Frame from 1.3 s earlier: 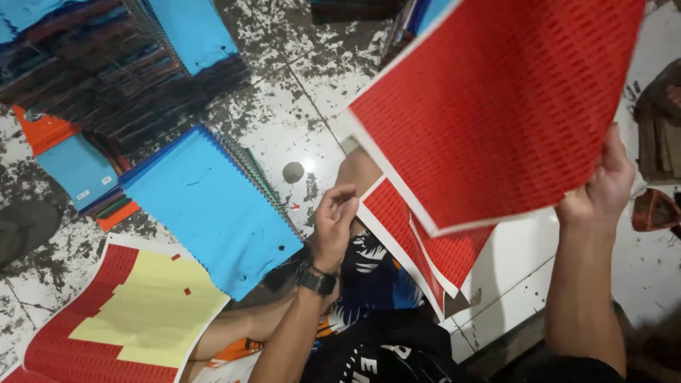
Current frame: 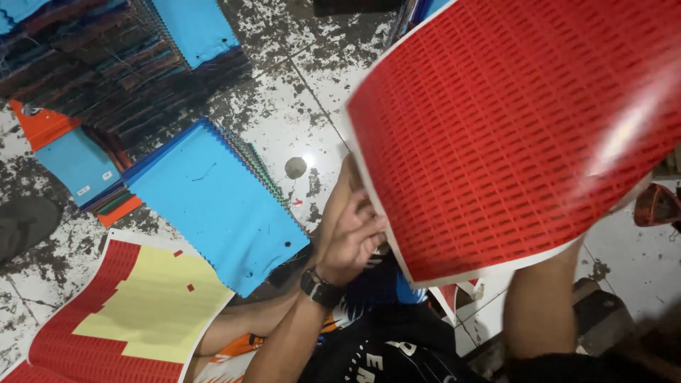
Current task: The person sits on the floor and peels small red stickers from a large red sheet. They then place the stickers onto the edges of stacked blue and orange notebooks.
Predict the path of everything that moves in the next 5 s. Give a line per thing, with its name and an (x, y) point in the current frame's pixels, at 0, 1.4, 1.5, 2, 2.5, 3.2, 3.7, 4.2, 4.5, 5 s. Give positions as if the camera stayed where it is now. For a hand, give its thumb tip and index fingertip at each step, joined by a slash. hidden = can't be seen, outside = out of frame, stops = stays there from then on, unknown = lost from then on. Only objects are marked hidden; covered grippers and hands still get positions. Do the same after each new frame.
full red sticker sheet: (511, 133) (419, 168) (425, 167) (427, 163) (430, 162) (427, 163) (434, 160) (433, 161) stops
left hand: (384, 219)/(377, 186) (365, 209)/(342, 199) (358, 210)/(346, 200) (383, 222)/(361, 198) (399, 235)/(407, 222) (405, 246)/(414, 231) (403, 246)/(408, 238) (404, 244)/(405, 239) (411, 242)/(405, 240) (400, 244)/(402, 234)
right hand: outside (409, 240)/(410, 222) (411, 238)/(410, 219) (417, 233)/(420, 227) (395, 257)/(410, 243) (404, 258)/(412, 246) (407, 254)/(412, 251) (410, 255)/(412, 252) (413, 256)/(412, 244) (399, 251)/(407, 246)

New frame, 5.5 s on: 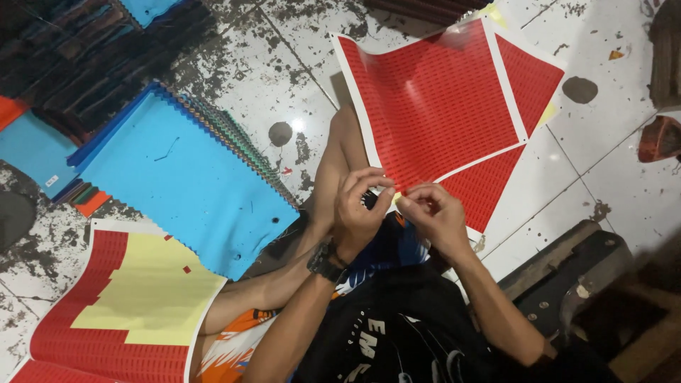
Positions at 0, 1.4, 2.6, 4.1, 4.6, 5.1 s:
left hand: (396, 189)/(392, 183) (393, 183)/(379, 150) (388, 184)/(390, 143) (388, 167)/(388, 129) (370, 160)/(348, 126) (383, 165)/(358, 120)
right hand: (397, 204)/(404, 197) (400, 197)/(411, 180) (394, 193)/(404, 186) (394, 188)/(399, 182) (386, 204)/(389, 197) (388, 182)/(397, 172)

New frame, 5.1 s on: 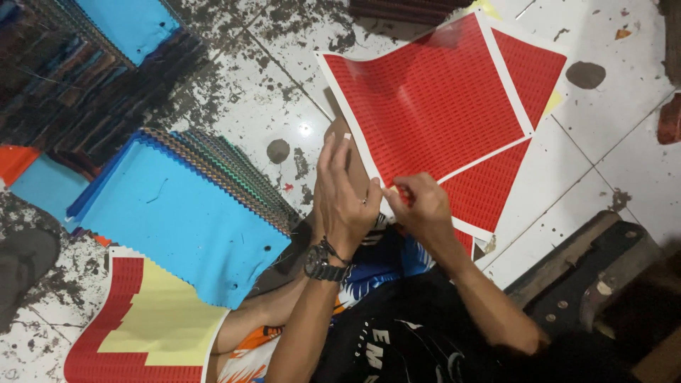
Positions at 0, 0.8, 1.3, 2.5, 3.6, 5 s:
stack of blue fabric swatches: (184, 215) (184, 215) (184, 215) (184, 215) (184, 215) (196, 233)
small red sticker: hidden hidden hidden hidden (83, 250) (104, 199)
left hand: (375, 180)/(344, 138) (381, 171)/(351, 133) (331, 159)/(320, 130) (41, 346)/(56, 304) outside/(72, 250) (92, 250)/(88, 223)
right hand: (386, 192)/(394, 182) (404, 184)/(400, 185) (364, 219)/(373, 212) (122, 206)/(76, 176) (112, 232)/(110, 232) (125, 174)/(127, 172)

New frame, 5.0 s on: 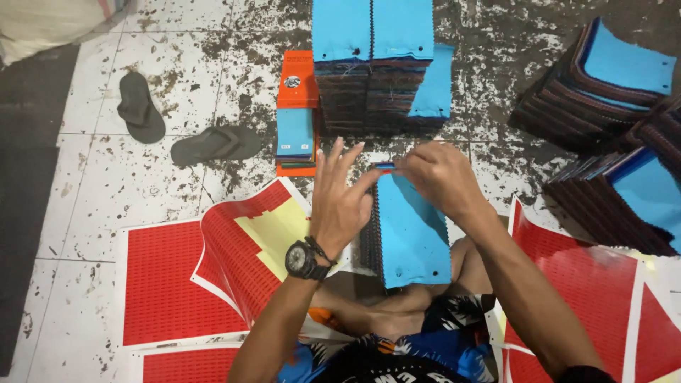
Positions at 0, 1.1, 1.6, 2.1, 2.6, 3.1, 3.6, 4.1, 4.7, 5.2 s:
left hand: (363, 187)/(378, 175) (351, 188)/(363, 161) (366, 193)/(372, 156) (360, 184)/(379, 176) (361, 184)/(378, 175) (352, 194)/(355, 154) (355, 190)/(365, 158) (365, 181)/(382, 175) (345, 185)/(359, 160) (364, 184)/(370, 157)
right hand: (400, 167)/(403, 167) (404, 188)/(403, 189) (393, 187)/(390, 183) (394, 175)/(392, 176) (402, 167)/(401, 163) (395, 195)/(392, 186) (396, 180)/(393, 177) (394, 177)/(393, 177) (410, 173)/(409, 175) (395, 194)/(391, 190)

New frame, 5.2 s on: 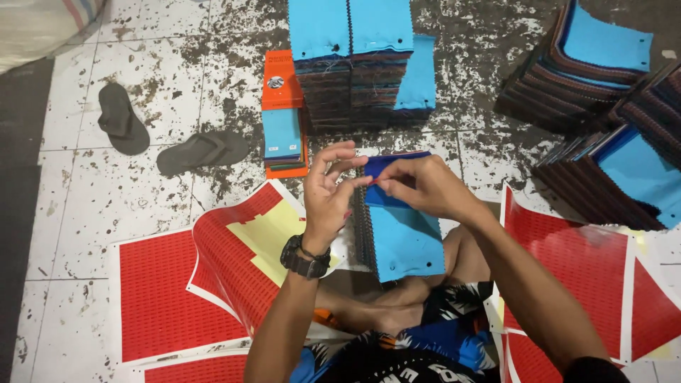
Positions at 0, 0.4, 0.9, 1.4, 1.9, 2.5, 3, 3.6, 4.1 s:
small red sticker: (375, 180) (375, 167) (383, 165) hidden hidden hidden hidden hidden hidden
small red sticker: hidden hidden hidden (352, 198) (376, 192) (373, 188) (381, 169) (378, 163) hidden
left hand: (351, 182)/(355, 154) (343, 181)/(366, 173) (360, 177)/(375, 171) (358, 155)/(367, 139) (358, 145)/(357, 135) (362, 144)/(362, 136) (340, 150)/(343, 144) (354, 173)/(371, 165) (340, 171)/(350, 150)
right hand: (383, 190)/(378, 186) (384, 172)/(384, 171) (399, 167)/(394, 150) (388, 203)/(390, 196) (386, 196)/(384, 194) (381, 193)/(377, 188) (390, 170)/(387, 172) (397, 166)/(398, 155) (402, 172)/(403, 178)

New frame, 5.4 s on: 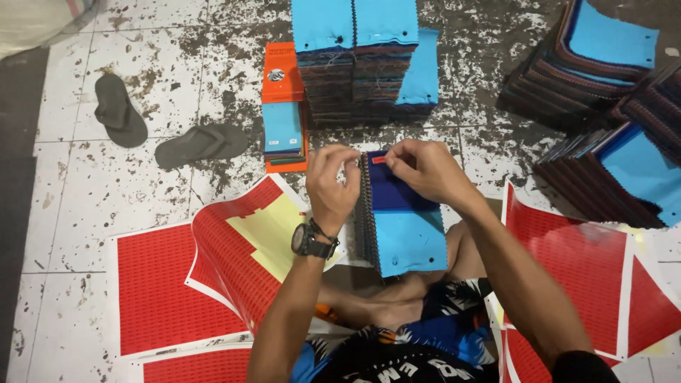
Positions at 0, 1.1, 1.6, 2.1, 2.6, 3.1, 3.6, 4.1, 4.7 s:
left hand: (349, 158)/(360, 156) (339, 169)/(356, 160) (357, 174)/(377, 174) (355, 176)/(376, 171) (368, 184)/(373, 170) (361, 180)/(351, 145) (362, 178)/(349, 143) (462, 251)/(463, 244) (500, 277)/(516, 276)
right hand: (389, 165)/(390, 165) (397, 150)/(396, 154) (408, 215)/(402, 196) (412, 195)/(395, 182) (411, 279)/(407, 268) (448, 210)/(432, 168) (438, 208)/(436, 173) (510, 242)/(515, 228) (485, 297)/(503, 283)

